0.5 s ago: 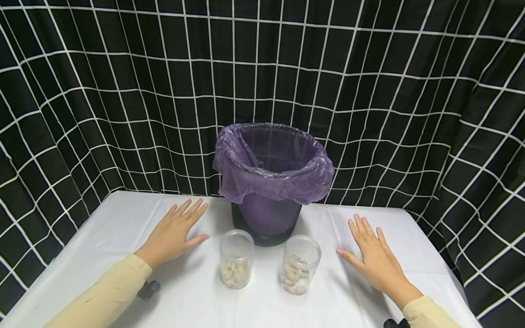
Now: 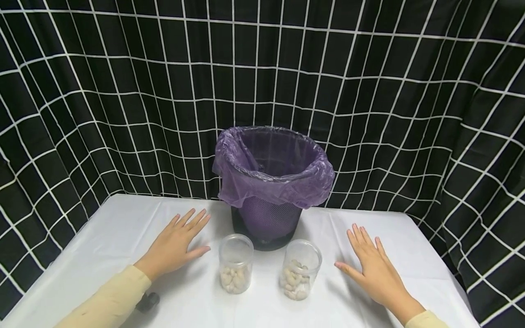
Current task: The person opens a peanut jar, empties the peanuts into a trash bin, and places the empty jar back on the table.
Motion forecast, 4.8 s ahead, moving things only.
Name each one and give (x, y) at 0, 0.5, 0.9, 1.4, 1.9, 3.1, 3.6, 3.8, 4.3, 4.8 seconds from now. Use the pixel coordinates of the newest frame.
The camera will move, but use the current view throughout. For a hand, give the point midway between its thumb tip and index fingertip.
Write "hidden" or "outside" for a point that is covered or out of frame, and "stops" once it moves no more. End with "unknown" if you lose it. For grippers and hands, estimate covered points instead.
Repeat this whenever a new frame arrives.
left hand: (226, 225) (228, 233) (231, 237) (231, 239) (234, 240) (238, 255) (246, 254) (246, 254) stops
right hand: (346, 239) (342, 246) (333, 251) (320, 253) (311, 252) (271, 248) (262, 245) (261, 243) (257, 243) (253, 243)

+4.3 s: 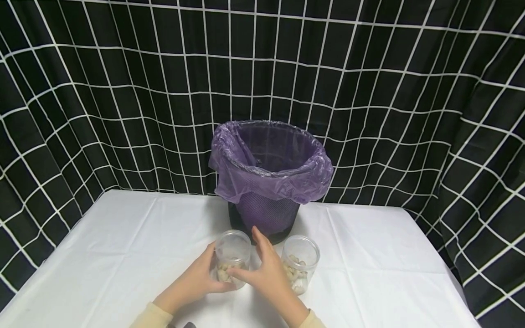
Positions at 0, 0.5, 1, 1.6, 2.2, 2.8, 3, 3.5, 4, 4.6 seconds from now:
clear plastic peanut jar: (233, 261) (232, 261) (234, 261) (246, 249) (261, 238) (262, 239) stops
clear plastic jar lid: (233, 245) (233, 246) (234, 247) (252, 234) (273, 227) (277, 230) (279, 231) (282, 233) stops
left hand: (245, 252) (248, 252) (248, 253) (261, 241) (272, 233) (270, 232) (269, 232) (270, 231) (271, 232) (273, 234)
right hand: (255, 239) (251, 239) (251, 238) (269, 227) (288, 222) (289, 224) stops

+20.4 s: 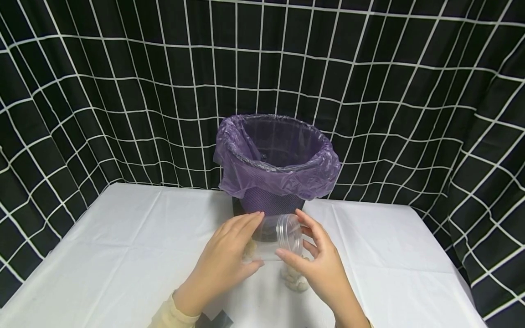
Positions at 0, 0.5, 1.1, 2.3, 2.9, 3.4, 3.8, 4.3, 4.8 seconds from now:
clear plastic peanut jar: (267, 238) (267, 238) (267, 237) (267, 238) (267, 238) (268, 238) (267, 238) (265, 238) (253, 228)

